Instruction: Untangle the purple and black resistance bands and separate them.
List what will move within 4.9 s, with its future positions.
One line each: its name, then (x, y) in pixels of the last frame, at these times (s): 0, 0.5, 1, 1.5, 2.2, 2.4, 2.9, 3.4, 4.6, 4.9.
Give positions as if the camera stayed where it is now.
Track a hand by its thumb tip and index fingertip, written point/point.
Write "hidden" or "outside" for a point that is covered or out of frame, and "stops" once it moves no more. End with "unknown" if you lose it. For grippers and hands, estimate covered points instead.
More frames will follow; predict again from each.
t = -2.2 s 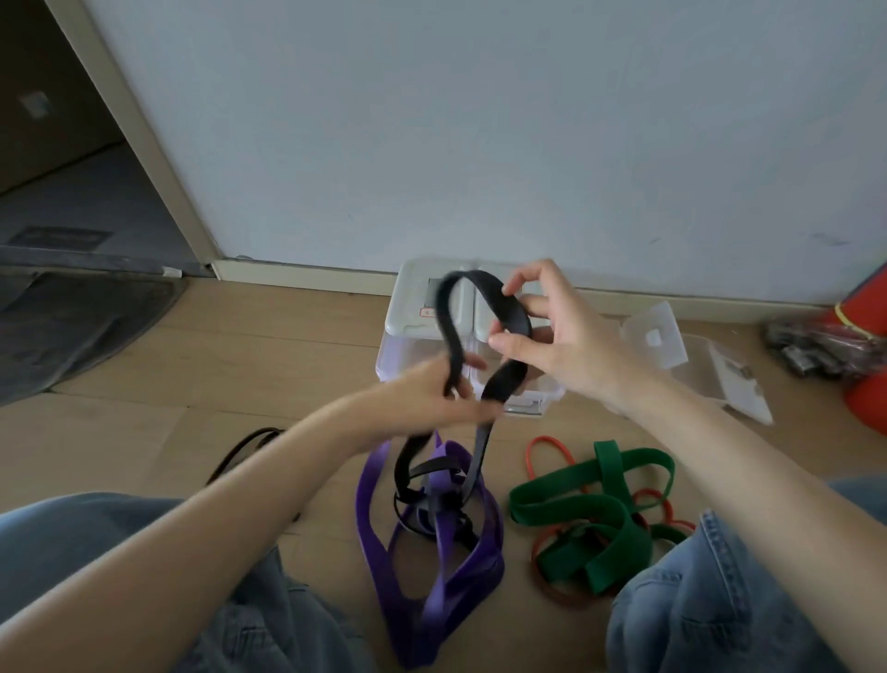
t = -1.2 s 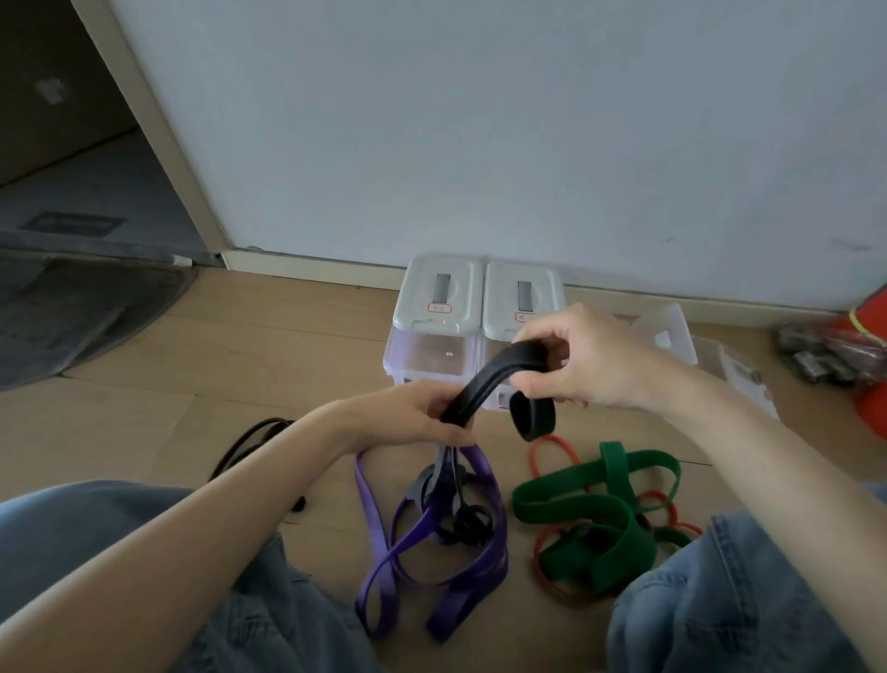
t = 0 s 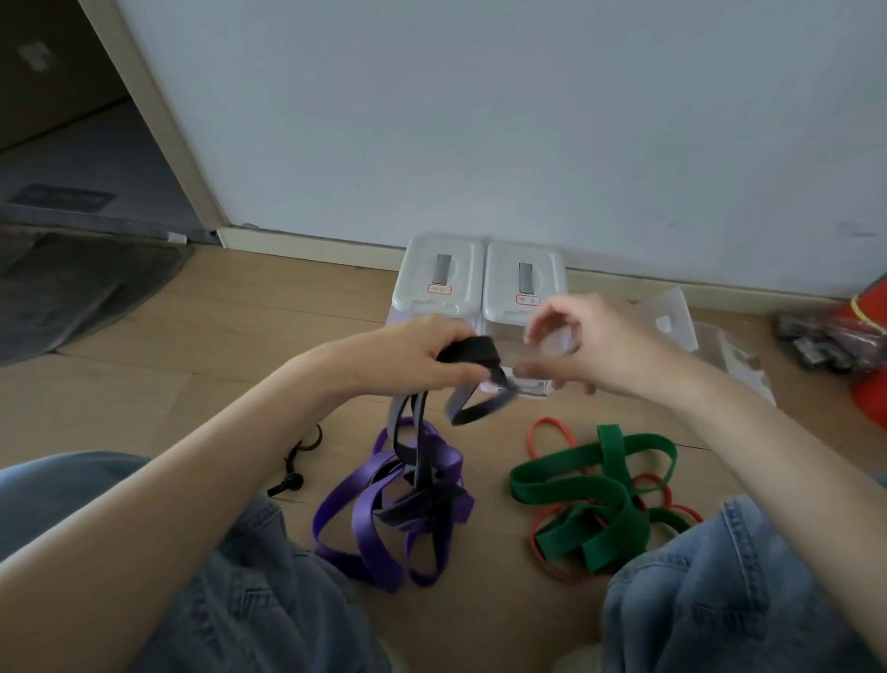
black resistance band: (430, 402) (506, 343) (458, 419) (546, 360) (490, 375) (500, 394) (520, 371) (539, 335) (493, 380) (452, 407)
purple resistance band: (392, 506) (400, 507) (397, 446) (449, 472) (425, 460) (425, 450) (429, 441) (444, 389) (423, 444) (429, 421)
left hand: (492, 374)/(484, 376) (452, 437)/(456, 437) (449, 352)/(441, 358) (478, 412)/(480, 401) (485, 329)/(464, 322) (500, 325)/(478, 329) (474, 336)/(470, 335) (485, 263)/(456, 293) (484, 299)/(460, 321) (481, 277)/(451, 314)
right hand: (505, 375)/(516, 343) (542, 272)/(536, 267) (516, 419)/(499, 353) (517, 330)/(525, 294) (487, 366)/(505, 356) (473, 364)/(481, 345) (508, 357)/(514, 341) (544, 290)/(555, 286) (515, 329)/(525, 340) (454, 381)/(479, 375)

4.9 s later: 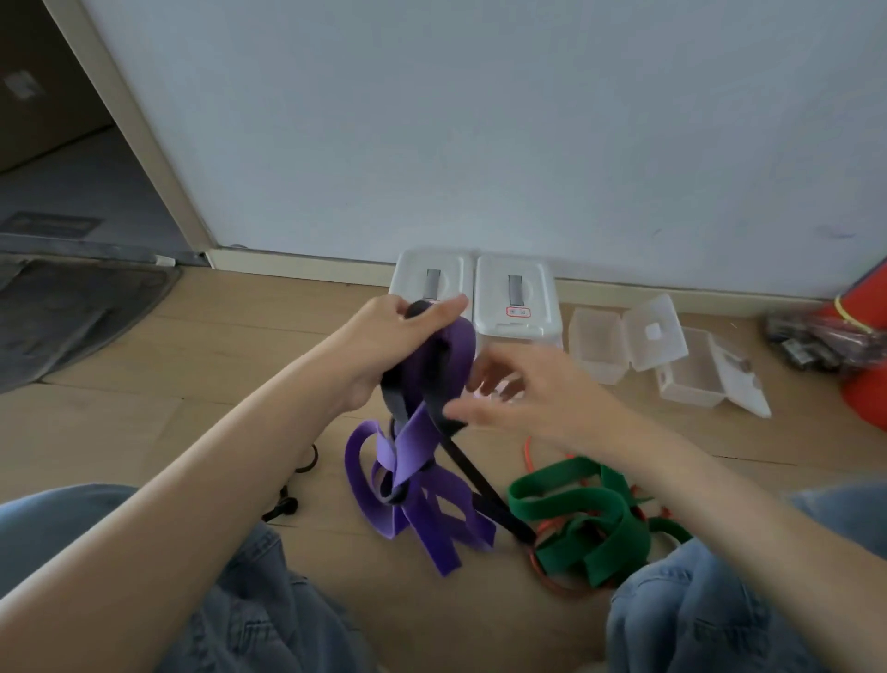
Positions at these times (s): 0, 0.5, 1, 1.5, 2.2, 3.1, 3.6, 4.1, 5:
black resistance band: (443, 427) (482, 375) (518, 362) (439, 423) (471, 371) (508, 383) (496, 363) (459, 340) (469, 296)
purple resistance band: (420, 444) (447, 466) (449, 459) (411, 535) (423, 474) (431, 528) (409, 527) (408, 527) (399, 505)
left hand: (467, 296)/(439, 333) (410, 371)/(378, 341) (467, 307)/(474, 312) (488, 336)/(483, 345) (437, 375)/(442, 393) (504, 390)/(518, 348) (498, 374)/(503, 362) (448, 302)/(458, 301) (433, 282)/(427, 292)
right hand: (444, 402)/(469, 394) (535, 324)/(529, 321) (561, 270)/(561, 265) (482, 383)/(485, 380) (542, 341)/(546, 338) (503, 326)/(504, 317) (521, 309)/(524, 309) (554, 313)/(556, 304) (555, 293)/(553, 293)

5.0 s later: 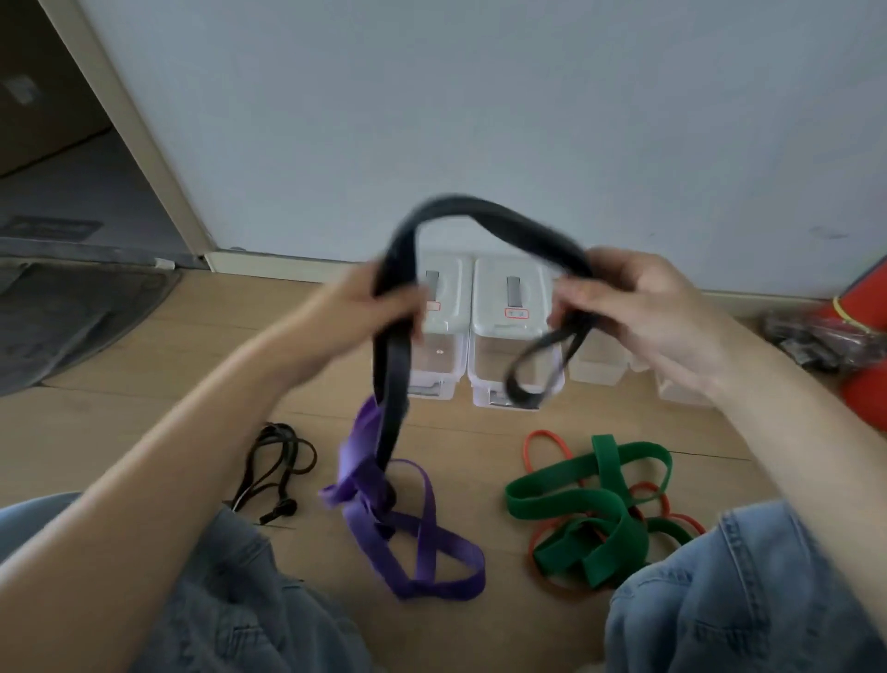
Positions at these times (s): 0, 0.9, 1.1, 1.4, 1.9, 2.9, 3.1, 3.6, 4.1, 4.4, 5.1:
black resistance band: (464, 298) (509, 372) (509, 354) (459, 407) (499, 348) (503, 371) (513, 365) (476, 406) (522, 375) (506, 399) (502, 407)
purple resistance band: (395, 506) (416, 538) (414, 514) (400, 482) (437, 502) (453, 504) (443, 513) (388, 470) (441, 509) (370, 451) (418, 457)
left hand: (429, 284)/(422, 294) (451, 459)/(450, 450) (453, 401)/(438, 397) (478, 404)/(475, 407) (432, 398)/(448, 398) (464, 408)/(466, 349) (484, 433)/(486, 424) (501, 360)/(489, 381) (462, 421)/(450, 418) (486, 335)/(460, 337) (464, 400)/(455, 350)
right hand: (550, 294)/(548, 295) (537, 305)/(566, 323) (553, 302)/(571, 329) (494, 420)/(470, 320) (540, 292)/(567, 298) (525, 306)/(515, 316) (555, 250)/(535, 249) (475, 420)/(458, 348) (537, 286)/(559, 286) (543, 366)/(502, 329) (485, 341)/(478, 335)

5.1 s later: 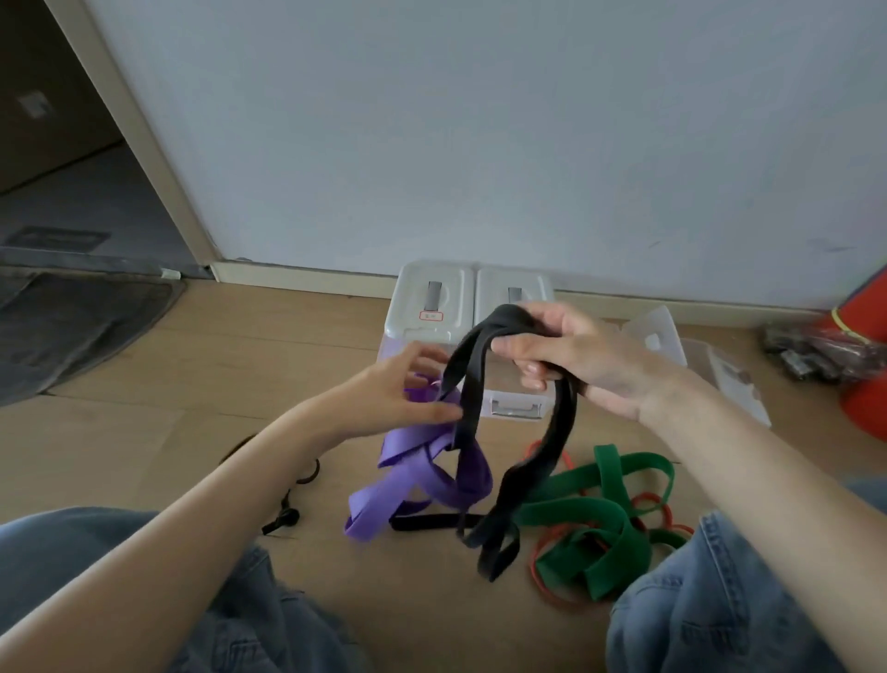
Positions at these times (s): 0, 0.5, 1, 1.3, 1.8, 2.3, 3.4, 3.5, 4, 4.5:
black resistance band: (506, 416) (519, 433) (515, 416) (479, 484) (468, 479) (497, 477) (465, 509) (461, 509) (456, 530) (459, 503)
purple resistance band: (423, 465) (416, 390) (401, 387) (398, 428) (416, 410) (470, 435) (423, 418) (439, 403) (432, 397) (453, 384)
left hand: (468, 409)/(459, 360) (442, 260)/(445, 289) (402, 277)/(363, 274) (449, 345)/(429, 340) (435, 291)/(422, 291) (480, 389)/(483, 385) (420, 265)/(381, 296) (450, 325)/(419, 326) (453, 290)/(440, 301) (436, 388)/(428, 390)
right hand: (489, 352)/(482, 346) (508, 406)/(495, 385) (502, 428)/(470, 361) (469, 391)/(464, 330) (452, 337)/(434, 353) (470, 365)/(476, 350) (482, 347)/(496, 335) (511, 262)/(526, 247) (446, 395)/(437, 395) (515, 262)/(487, 272)

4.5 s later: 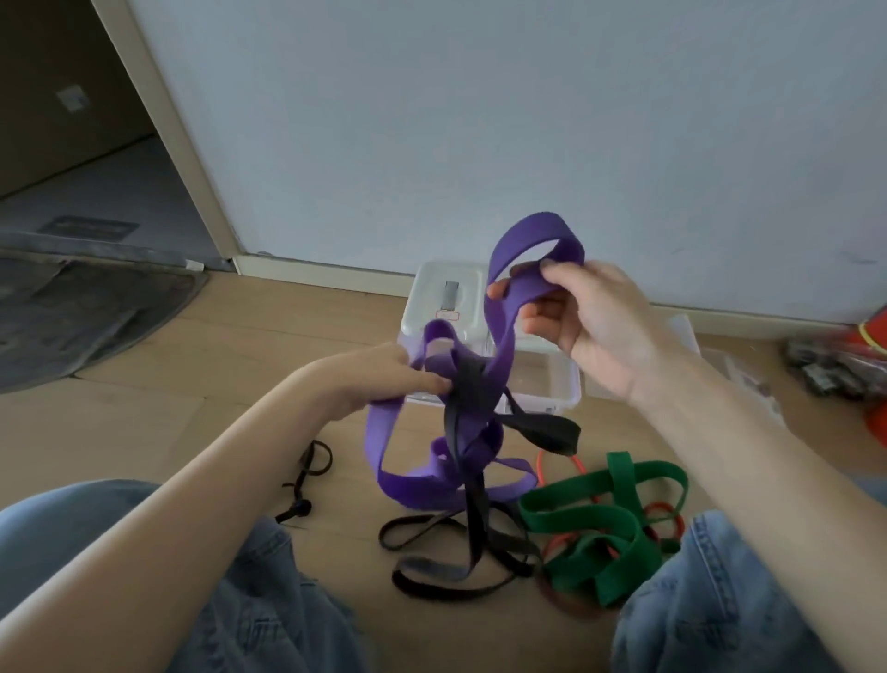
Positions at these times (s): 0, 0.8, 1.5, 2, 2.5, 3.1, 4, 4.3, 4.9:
black resistance band: (474, 500) (450, 467) (458, 459) (418, 418) (449, 414) (454, 398) (477, 473) (455, 451) (443, 419)
purple resistance band: (471, 382) (426, 426) (436, 458) (435, 531) (448, 533) (448, 533) (424, 545) (428, 551) (376, 532)
left hand: (454, 385)/(447, 387) (427, 324)/(418, 334) (445, 302)/(420, 328) (419, 231)/(417, 268) (446, 291)/(448, 340) (485, 326)/(500, 317) (472, 405)/(479, 366) (479, 419)/(484, 386) (507, 388)/(493, 376)
right hand: (539, 262)/(511, 271) (518, 311)/(524, 305) (529, 335)/(527, 312) (453, 479)/(439, 431) (425, 387)/(421, 377) (447, 344)/(449, 339) (476, 435)/(466, 419) (488, 406)/(478, 402) (499, 423)/(477, 350)

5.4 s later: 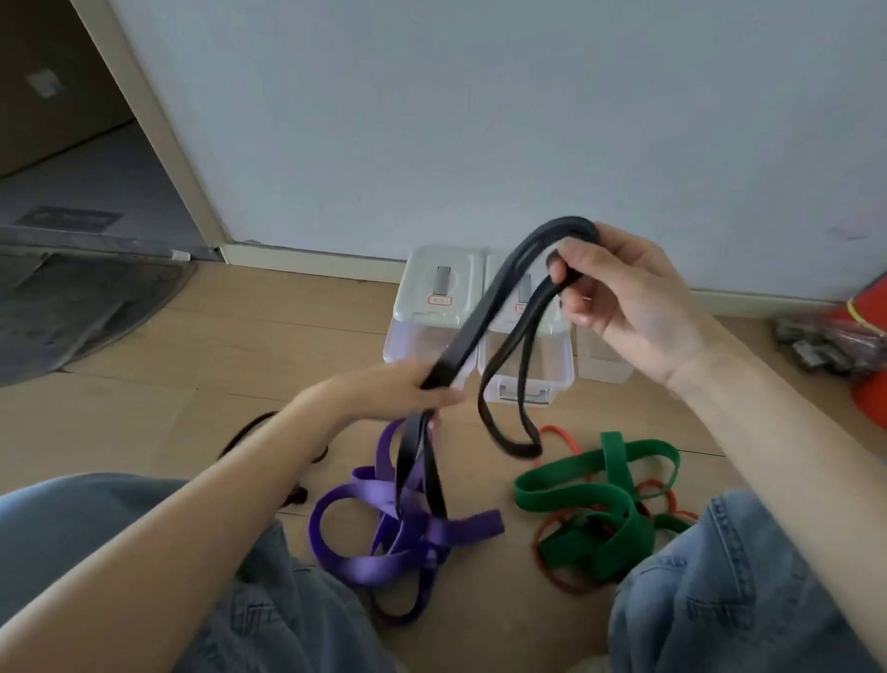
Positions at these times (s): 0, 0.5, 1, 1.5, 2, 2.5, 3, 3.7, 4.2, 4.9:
black resistance band: (485, 340) (448, 369) (483, 346) (445, 380) (516, 327) (459, 403) (517, 399) (506, 438) (490, 431) (461, 488)
purple resistance band: (399, 527) (399, 459) (411, 455) (431, 485) (450, 442) (412, 442) (524, 379) (438, 341) (403, 333) (389, 357)
left hand: (464, 397)/(447, 411) (495, 313)/(481, 317) (424, 342)/(435, 335) (485, 339)/(475, 299) (429, 396)/(435, 387) (442, 352)/(451, 356) (467, 398)/(475, 359) (395, 225)/(392, 236) (395, 244)/(390, 257) (365, 219)/(395, 226)
right hand: (565, 246)/(555, 254) (477, 356)/(477, 337) (548, 295)/(544, 300) (456, 367)/(455, 339) (556, 225)/(544, 225) (480, 418)/(443, 372) (559, 279)/(537, 280) (502, 300)/(523, 344) (502, 279)/(502, 268) (403, 399)/(412, 369)

